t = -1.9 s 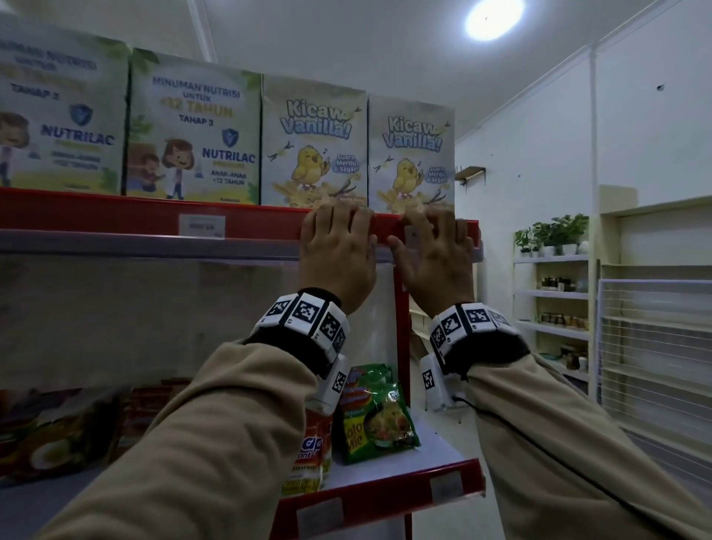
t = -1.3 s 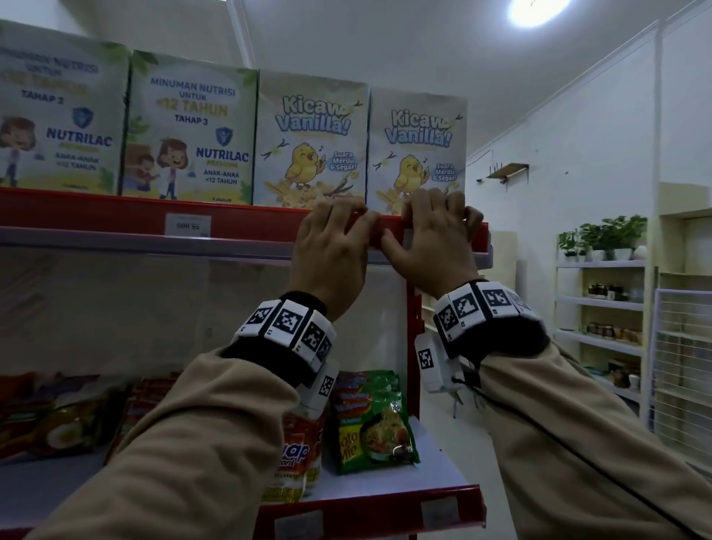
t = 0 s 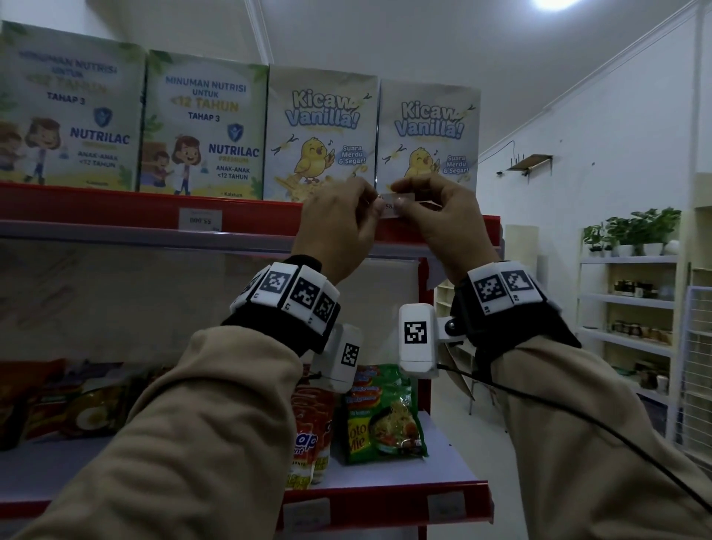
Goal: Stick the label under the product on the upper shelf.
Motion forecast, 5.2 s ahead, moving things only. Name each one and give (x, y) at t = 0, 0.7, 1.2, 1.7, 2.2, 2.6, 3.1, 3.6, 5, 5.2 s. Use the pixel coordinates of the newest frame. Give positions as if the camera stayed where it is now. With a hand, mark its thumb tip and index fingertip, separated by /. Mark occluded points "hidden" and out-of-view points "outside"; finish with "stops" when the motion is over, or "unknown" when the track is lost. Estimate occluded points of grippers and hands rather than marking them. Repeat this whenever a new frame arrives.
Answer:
small white price label: (395, 205) (368, 200) (373, 224) (372, 231) stops
small white price label: (200, 219) (200, 219) (200, 219) (200, 219) (200, 219) (200, 219) (200, 219) (200, 219) (128, 174) (127, 184)
left hand: (379, 197)/(372, 199) (358, 203)/(355, 190) (363, 205)/(353, 205) (362, 206)/(354, 205) (352, 204)/(348, 200) (296, 212)/(303, 198) (185, 218)/(189, 193) (180, 221)/(171, 189) (102, 172)/(115, 172) (108, 175)/(115, 178)
right hand: (399, 199)/(395, 189) (383, 196)/(377, 192) (384, 220)/(383, 216) (384, 220)/(382, 217) (381, 220)/(381, 212) (326, 223)/(334, 205) (214, 211)/(238, 196) (194, 216)/(203, 193) (117, 187)/(125, 169) (127, 180)/(137, 176)

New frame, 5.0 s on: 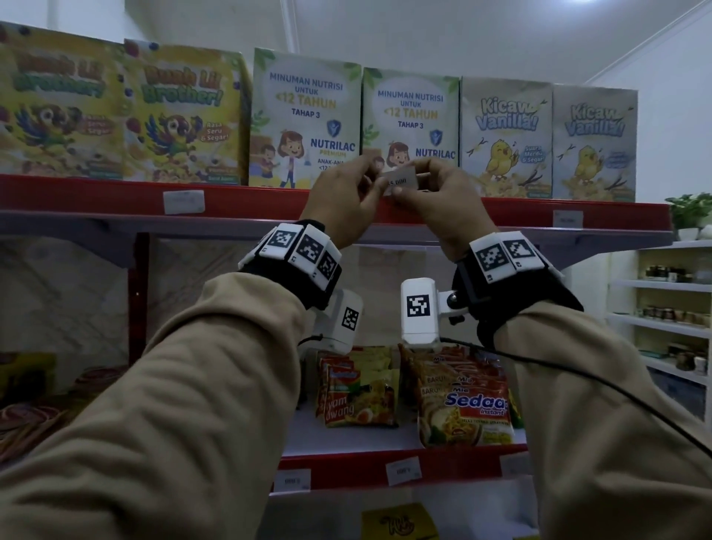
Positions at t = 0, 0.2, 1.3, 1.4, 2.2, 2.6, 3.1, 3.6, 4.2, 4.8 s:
small white price label: (399, 178) (394, 186) (365, 202) (367, 203) (364, 213) stops
left hand: (381, 177)/(378, 177) (384, 179)/(378, 181) (354, 193)/(346, 189) (354, 190)/(347, 189) (353, 192)/(343, 191) (349, 194)/(341, 186) (312, 213)/(311, 187) (166, 198)/(163, 169) (160, 207)/(147, 179) (157, 205)/(146, 178)
right hand: (393, 189)/(399, 174) (400, 183)/(400, 179) (374, 197)/(375, 193) (374, 197)/(374, 193) (373, 196)/(375, 195) (374, 198)/(375, 194) (351, 201)/(351, 192) (218, 206)/(239, 184) (186, 201)/(191, 182) (171, 202)/(182, 187)

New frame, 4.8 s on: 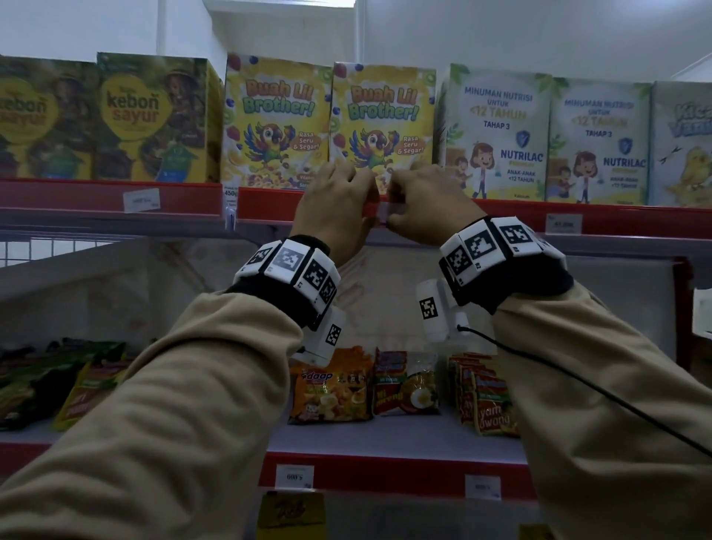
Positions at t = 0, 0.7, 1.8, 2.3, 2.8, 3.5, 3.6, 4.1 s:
small white price label: (383, 212) (385, 170) (320, 196) (323, 205) (321, 212) (320, 213) (321, 213) hidden
left hand: (374, 215)/(367, 191) (371, 174)/(363, 187) (311, 192)/(306, 183) (311, 192)/(304, 192) (310, 192)/(304, 192) (306, 194)/(297, 189) (305, 194)/(297, 187) (235, 209)/(242, 194)
right hand: (385, 212)/(393, 198) (392, 178)/(398, 172) (331, 189)/(328, 183) (333, 204)/(337, 198) (336, 208)/(338, 203) (336, 210)/(339, 194) (335, 209)/(340, 194) (272, 196)/(281, 184)

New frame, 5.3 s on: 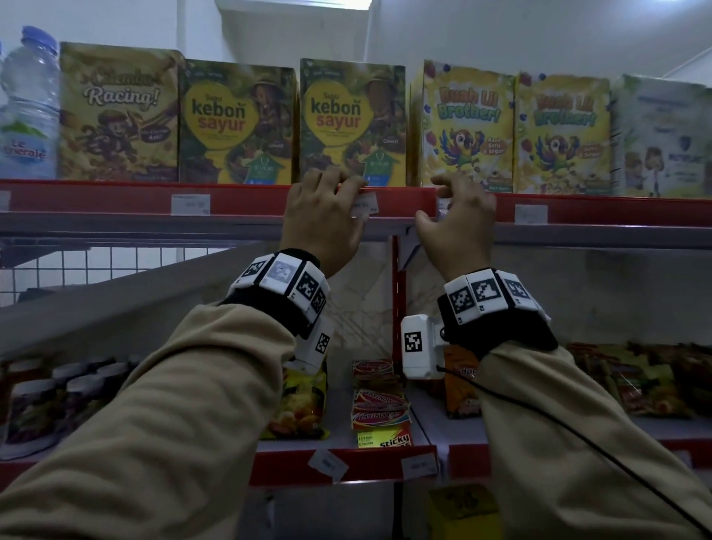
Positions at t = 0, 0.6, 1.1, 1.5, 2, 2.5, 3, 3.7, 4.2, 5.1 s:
small white price label: (365, 204) (365, 204) (353, 208) (342, 202) (355, 168) (336, 167) (299, 184) (295, 205) stops
left hand: (362, 214)/(358, 186) (334, 208)/(325, 184) (332, 206)/(322, 181) (330, 208)/(321, 183) (340, 170)/(329, 175) (321, 193)/(307, 177) (285, 184)/(275, 174) (282, 188)/(272, 188) (281, 188)/(271, 186) (277, 190)/(261, 183)
right hand: (421, 208)/(431, 181) (357, 211)/(373, 187) (351, 208)/(350, 185) (350, 198)/(351, 193) (341, 173)/(359, 157) (348, 164)/(344, 161) (305, 177)/(302, 175) (302, 199)/(303, 194) (302, 197)/(306, 194) (302, 198)/(303, 182)

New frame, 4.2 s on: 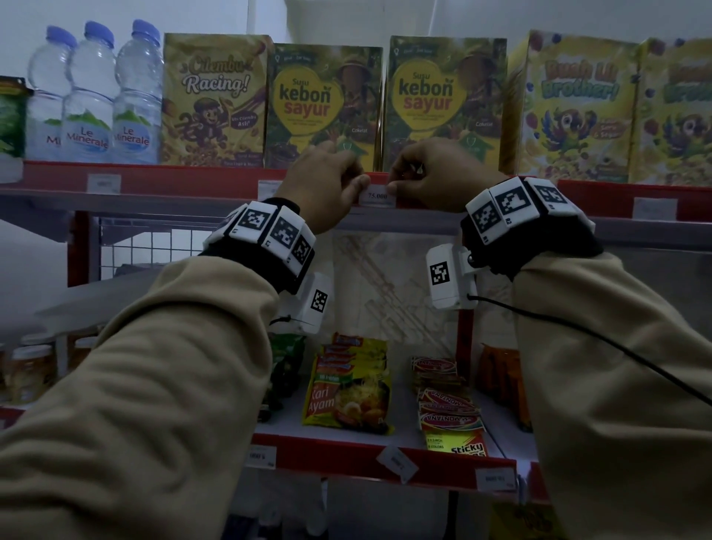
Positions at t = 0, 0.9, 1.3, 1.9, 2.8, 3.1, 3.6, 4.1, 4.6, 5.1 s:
small white price label: (376, 196) (376, 194) (382, 194) (391, 194) stops
small white price label: (269, 190) (269, 190) (269, 190) (269, 190) (264, 189) (271, 188) (256, 160) (244, 175) (209, 157) (215, 173)
left hand: (366, 174)/(354, 172) (363, 176)/(345, 169) (311, 182)/(305, 166) (243, 186)/(239, 164) (240, 187)/(234, 159) (241, 187)/(235, 158) (233, 157)/(237, 158) (236, 171)/(234, 162) (202, 177)/(194, 154) (200, 166)/(200, 164)
right hand: (388, 184)/(390, 181) (388, 185)/(389, 168) (340, 187)/(356, 171) (278, 189)/(298, 165) (264, 189)/(274, 174) (260, 188)/(274, 168) (256, 155)/(263, 146) (247, 164)/(245, 155) (222, 149)/(222, 145) (223, 171)/(224, 160)

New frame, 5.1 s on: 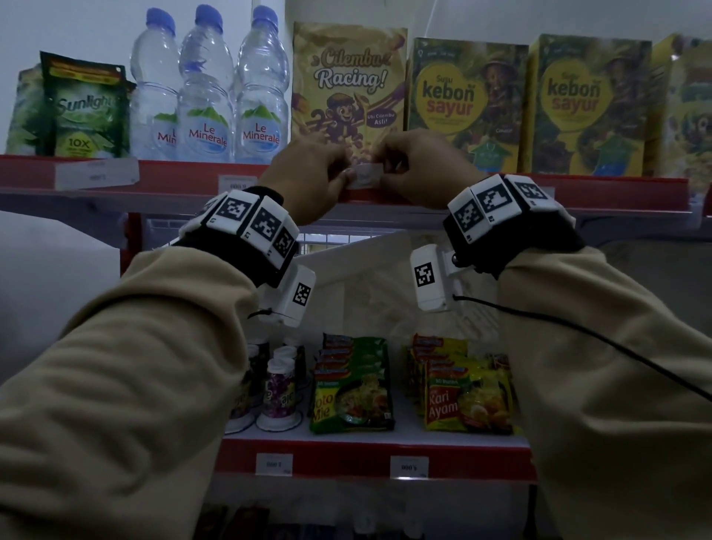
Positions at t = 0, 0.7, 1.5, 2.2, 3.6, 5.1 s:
small white price label: (365, 176) (358, 190) (360, 191) hidden hidden (332, 188)
small white price label: (236, 183) hidden hidden hidden (226, 178) (190, 161)
left hand: (354, 168)/(342, 165) (353, 168)/(342, 164) (350, 169)/(338, 164) (259, 187)/(259, 165) (207, 184)/(197, 156) (165, 158)/(169, 149)
right hand: (379, 174)/(374, 161) (374, 179)/(374, 170) (375, 179)/(374, 165) (297, 182)/(308, 166) (221, 176)/(230, 167) (191, 149)/(190, 148)

